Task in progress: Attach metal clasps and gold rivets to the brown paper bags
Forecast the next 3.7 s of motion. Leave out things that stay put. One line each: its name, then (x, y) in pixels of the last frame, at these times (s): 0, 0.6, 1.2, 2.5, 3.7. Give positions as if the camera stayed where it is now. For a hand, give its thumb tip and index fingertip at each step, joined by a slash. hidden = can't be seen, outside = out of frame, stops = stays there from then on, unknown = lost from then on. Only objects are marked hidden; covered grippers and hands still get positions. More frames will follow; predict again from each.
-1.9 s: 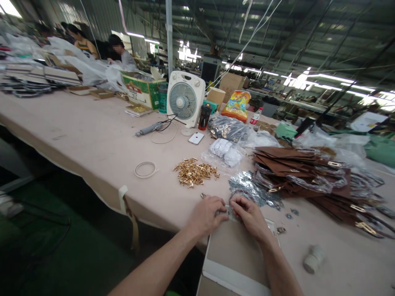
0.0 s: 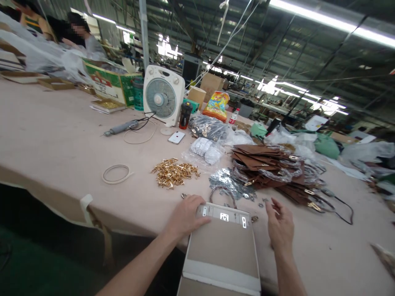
gray wrapped pressing tool: (279, 239) (278, 235) (213, 196) (205, 200) (201, 208)
left hand: (210, 220)/(207, 207) (202, 212)/(205, 207) (202, 213)/(205, 207) (206, 220)/(205, 210) (210, 227)/(204, 211)
right hand: (267, 205)/(273, 201) (274, 219)/(276, 216) (221, 179)/(216, 182) (207, 185)/(204, 194) (208, 189)/(204, 191)

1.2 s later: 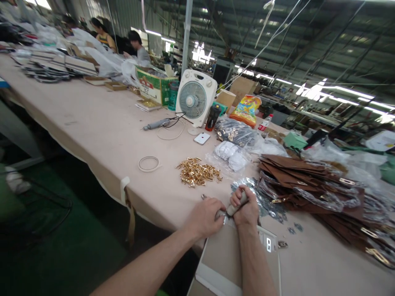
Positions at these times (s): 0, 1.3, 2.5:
gray wrapped pressing tool: (237, 204) (227, 206) (223, 213)
left hand: (221, 218)/(226, 213) (225, 227)/(226, 217) (229, 235)/(224, 217)
right hand: (247, 187)/(241, 189) (231, 190)/(227, 199) (233, 195)/(228, 195)

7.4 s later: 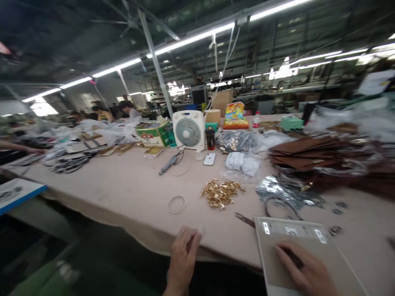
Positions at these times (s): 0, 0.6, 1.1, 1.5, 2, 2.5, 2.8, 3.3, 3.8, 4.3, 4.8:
long strip of sticker backing paper: (199, 234) (228, 261) (228, 262) (229, 265) (233, 269) (236, 270) (234, 268) (233, 267) (227, 268) (220, 270) (220, 271)
small beige adhesive patch: hidden hidden hidden (315, 277) outside (326, 233) (324, 233) (322, 233) (320, 233) stops
left hand: (199, 233)/(201, 239) (306, 269)/(310, 281) (306, 274)/(314, 287) (311, 278)/(323, 294) (295, 253)/(298, 264) (293, 253)/(293, 263) (292, 249)/(291, 257) (294, 246)/(293, 252) (296, 263)/(287, 232) (287, 265)/(289, 235) (293, 264)/(295, 263)

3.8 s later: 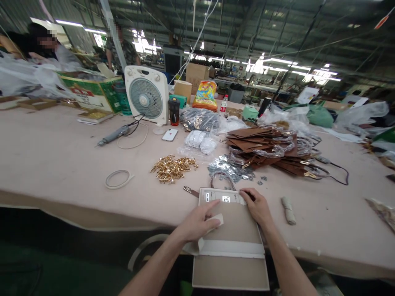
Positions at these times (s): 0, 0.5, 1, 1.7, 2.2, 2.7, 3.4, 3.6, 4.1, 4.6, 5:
long strip of sticker backing paper: (157, 239) (150, 242) (150, 243) (151, 242) (152, 242) (154, 237) (154, 237) (156, 236) (161, 236) (155, 241) (154, 241)
small beige adhesive patch: hidden hidden hidden hidden (216, 222) (225, 197) stops
left hand: (219, 224)/(220, 201) (212, 227)/(220, 203) (216, 225)/(219, 224) (216, 223)/(218, 228) (213, 217)/(216, 223) (216, 220)/(219, 224) (216, 219)/(219, 220) (218, 222)/(220, 217) (219, 220)/(222, 211) (215, 226)/(220, 203) (214, 228)/(223, 212)
right hand: (242, 192)/(241, 191) (218, 226)/(211, 215) (220, 221)/(217, 224) (220, 223)/(219, 222) (222, 224)/(219, 228) (229, 195)/(228, 198) (223, 197)/(223, 194) (222, 198)/(224, 187) (226, 191)/(224, 189) (225, 213)/(221, 205) (218, 224)/(212, 222)

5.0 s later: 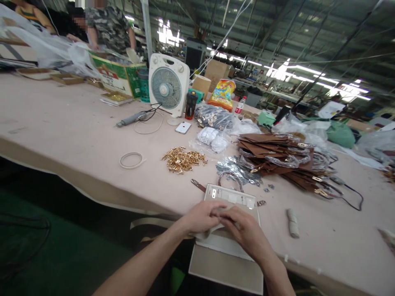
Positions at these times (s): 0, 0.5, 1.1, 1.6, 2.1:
small beige adhesive patch: hidden (223, 217) (235, 209) (215, 192) (213, 192)
left hand: (219, 223)/(228, 210) (223, 222)/(224, 224) (222, 217)/(223, 220) (224, 228)/(226, 229) (222, 227)/(226, 229)
right hand: (223, 220)/(217, 217) (227, 219)/(223, 221) (243, 213)/(240, 212) (217, 189)/(216, 193) (216, 189)/(215, 193)

